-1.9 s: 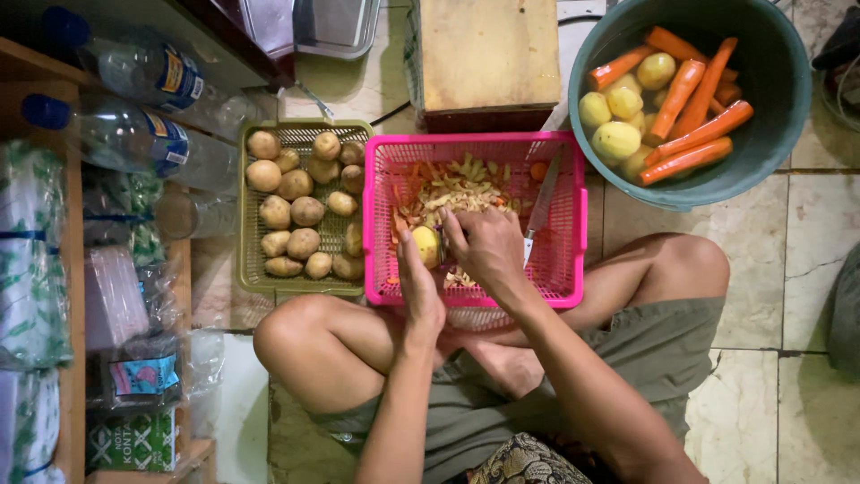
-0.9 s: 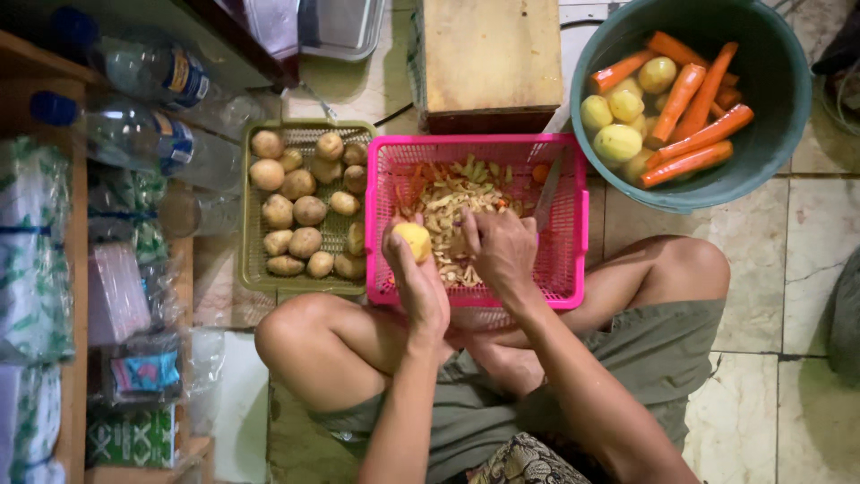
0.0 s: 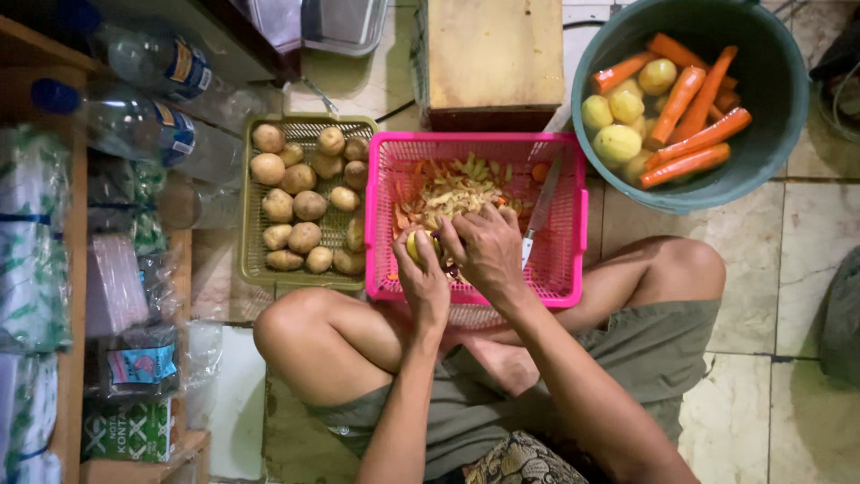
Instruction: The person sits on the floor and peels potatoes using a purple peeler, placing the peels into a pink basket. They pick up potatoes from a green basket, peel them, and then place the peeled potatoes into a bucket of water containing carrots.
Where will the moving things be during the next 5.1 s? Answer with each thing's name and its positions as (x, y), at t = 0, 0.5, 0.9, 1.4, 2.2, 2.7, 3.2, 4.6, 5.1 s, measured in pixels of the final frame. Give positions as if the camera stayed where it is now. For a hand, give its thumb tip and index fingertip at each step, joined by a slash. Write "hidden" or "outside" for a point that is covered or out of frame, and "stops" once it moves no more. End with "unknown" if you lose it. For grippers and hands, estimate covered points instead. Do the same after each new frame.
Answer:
peeled yellow potato: (422, 246) (428, 245) (430, 241) (431, 247) (432, 244) (429, 245) (443, 250) (434, 243) (425, 243)
purple peeler: (451, 258) (453, 251) (455, 244) (472, 234) hidden hidden hidden (451, 246) (466, 249)
left hand: (420, 233)/(415, 227) (410, 229)/(422, 229) (420, 228)/(424, 226) (409, 229)/(430, 223) (418, 222)/(422, 218) (421, 226)/(423, 232) (433, 228)/(435, 230) (413, 225)/(425, 218) (411, 229)/(425, 220)
right hand: (441, 223)/(459, 241) (447, 220)/(464, 238) (448, 217)/(466, 233) (455, 209)/(472, 229) (452, 216)/(468, 240) (449, 222)/(468, 242) (457, 210)/(477, 229) (449, 218)/(468, 240) (465, 212)/(476, 237)

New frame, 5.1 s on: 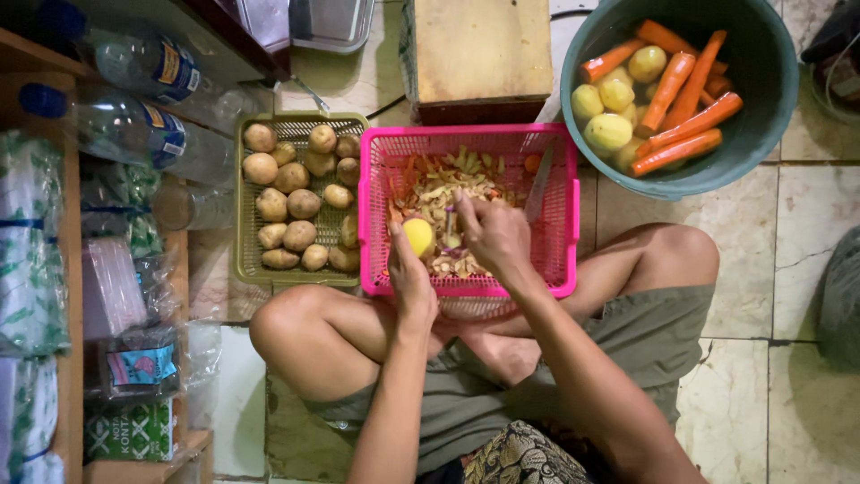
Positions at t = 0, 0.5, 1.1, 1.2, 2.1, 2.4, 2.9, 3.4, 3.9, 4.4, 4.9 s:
peeled yellow potato: (417, 237) (424, 239) (412, 240) (421, 236) (428, 236) (424, 238) (430, 245) (426, 240) (429, 228) (429, 225) (428, 209)
purple peeler: (458, 242) (441, 239) (444, 237) (445, 237) (463, 233) (473, 229) (482, 218) (449, 237) (465, 225) (454, 225) (453, 210)
left hand: (402, 224)/(416, 215) (408, 226)/(420, 227) (388, 231)/(403, 226) (401, 228)/(415, 222) (416, 229)/(421, 213) (414, 233)/(416, 226) (410, 223)/(424, 222) (419, 226)/(430, 220) (410, 214)/(426, 204) (428, 223)/(434, 215) (422, 204)/(435, 199)
right hand: (455, 205)/(468, 230) (435, 216)/(454, 232) (452, 198)/(472, 224) (440, 211)/(456, 233) (446, 211)/(465, 230) (438, 218)/(460, 234) (454, 204)/(471, 219) (446, 200)/(458, 239) (467, 195)/(464, 236) (454, 202)/(471, 242) (457, 184)/(462, 229)

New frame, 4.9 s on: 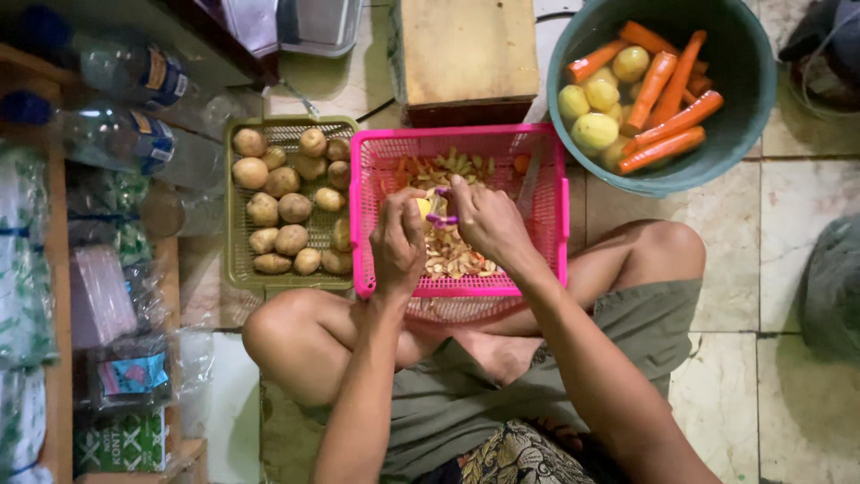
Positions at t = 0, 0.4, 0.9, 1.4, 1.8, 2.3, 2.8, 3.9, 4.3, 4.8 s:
peeled yellow potato: (419, 208) (408, 200) (422, 222) (419, 228) (423, 227) (421, 225) (421, 225) (418, 228) (416, 231) (405, 223)
purple peeler: (445, 210) (452, 219) (454, 206) (460, 215) (468, 212) (460, 226) (466, 221) (457, 214) (453, 211) (451, 226)
left hand: (414, 204)/(426, 198) (393, 187)/(400, 177) (460, 218)/(438, 209) (431, 214)/(430, 207) (420, 204)/(440, 212) (404, 206)/(412, 208) (408, 209)/(417, 215) (405, 213)/(409, 213) (417, 219)/(410, 212) (382, 209)/(401, 196)
right hand: (448, 183)/(454, 228) (456, 194)/(451, 234) (457, 191)/(461, 209) (463, 193)/(463, 201) (450, 225)/(465, 214) (448, 208)/(458, 226) (435, 213)/(457, 231) (437, 192)/(460, 217) (440, 183)/(460, 210) (451, 184)/(461, 226)

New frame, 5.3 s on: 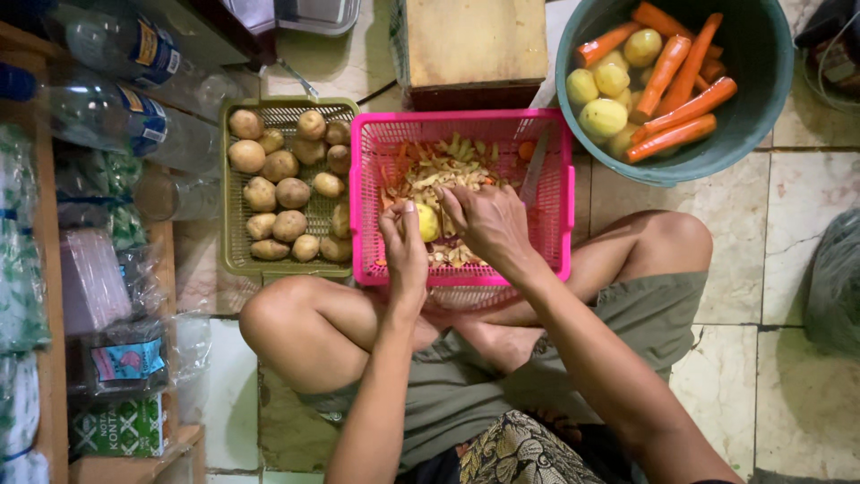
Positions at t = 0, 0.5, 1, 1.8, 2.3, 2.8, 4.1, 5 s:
purple peeler: (450, 219) (471, 199) (464, 200) (467, 209) (464, 202) (477, 201) (479, 203) (472, 221)
right hand: (442, 196)/(462, 216) (429, 191)/(450, 206) (421, 189)/(445, 207) (431, 199)/(451, 218) (430, 201)/(449, 214) (439, 194)/(459, 205) (437, 206)/(461, 217) (462, 189)/(468, 214)

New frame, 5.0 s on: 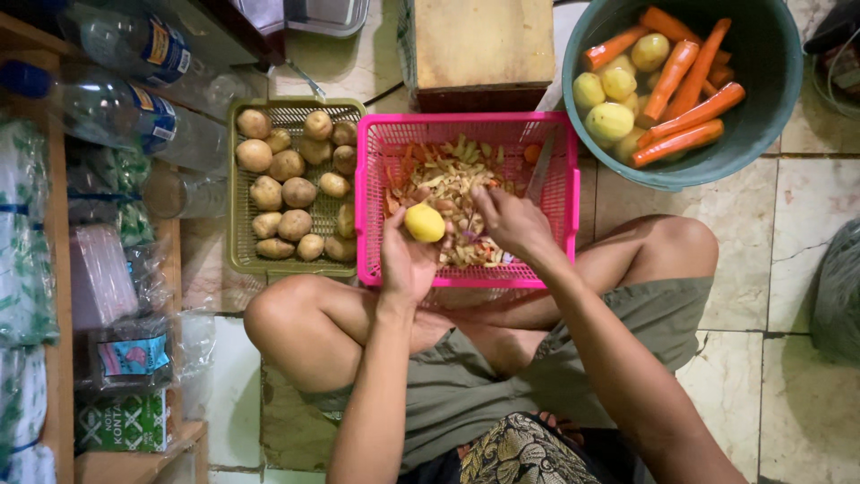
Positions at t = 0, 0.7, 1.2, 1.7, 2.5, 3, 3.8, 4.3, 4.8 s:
peeled yellow potato: (425, 223) (494, 194) (634, 56) stops
purple peeler: (476, 223) (481, 248) (481, 248) (481, 248) (481, 248) (465, 238) (442, 189) (420, 210) (434, 199)
brown-skinned potato: (265, 194) (265, 194) (265, 194) (265, 194) (361, 178) (423, 189) (414, 182) (399, 173) (411, 182)
left hand: (402, 200)/(426, 200) (458, 182)/(451, 164) (455, 194)/(463, 190) (257, 222)/(271, 218) (316, 173)/(337, 165) (397, 166)/(420, 167) (412, 167)/(422, 169) (369, 164)/(381, 157) (381, 159)/(398, 165)
right hand: (466, 191)/(472, 215) (482, 195)/(492, 175) (527, 162)/(523, 152) (307, 218)/(305, 212) (355, 204)/(355, 158) (468, 264)/(479, 228) (450, 202)/(452, 190) (423, 236)/(426, 223) (440, 186)/(443, 185)

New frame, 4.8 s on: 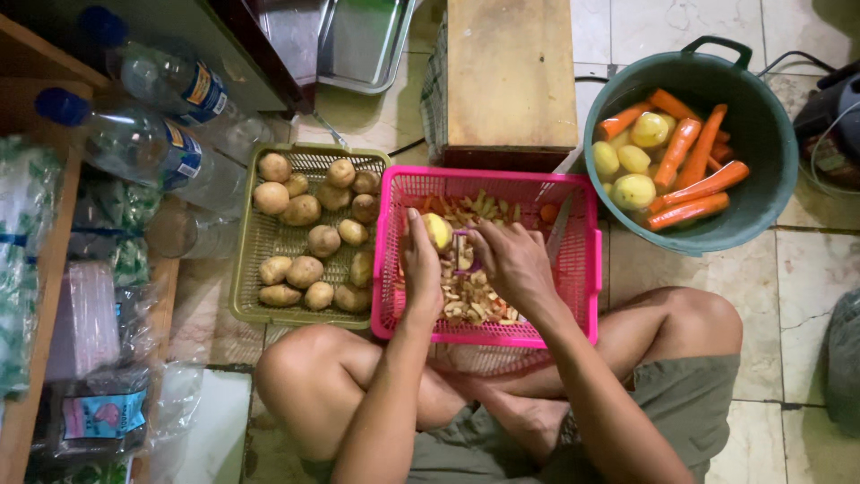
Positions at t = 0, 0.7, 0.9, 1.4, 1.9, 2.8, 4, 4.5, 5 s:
purple peeler: (466, 250) (468, 244) (469, 241) (473, 243) (475, 245) (479, 249) hidden (481, 252) (484, 252)
brown-skinned potato: (435, 233) (441, 234) (445, 240) (453, 244) (457, 244) (452, 250) (449, 257) (458, 258) (459, 253)
left hand: (414, 208)/(424, 214) (425, 210)/(433, 221) (433, 215)/(434, 224) (443, 220)/(450, 228) (454, 224)/(460, 229) (445, 215)/(452, 237) (453, 227)/(456, 242) (458, 230)/(460, 241) (451, 230)/(459, 236)
right hand: (472, 238)/(472, 237) (474, 213)/(487, 237) (467, 216)/(483, 234) (474, 218)/(489, 233) (481, 218)/(496, 233) (478, 223)/(493, 244) (488, 221)/(504, 242) (479, 229)/(496, 246) (483, 234)/(499, 258)

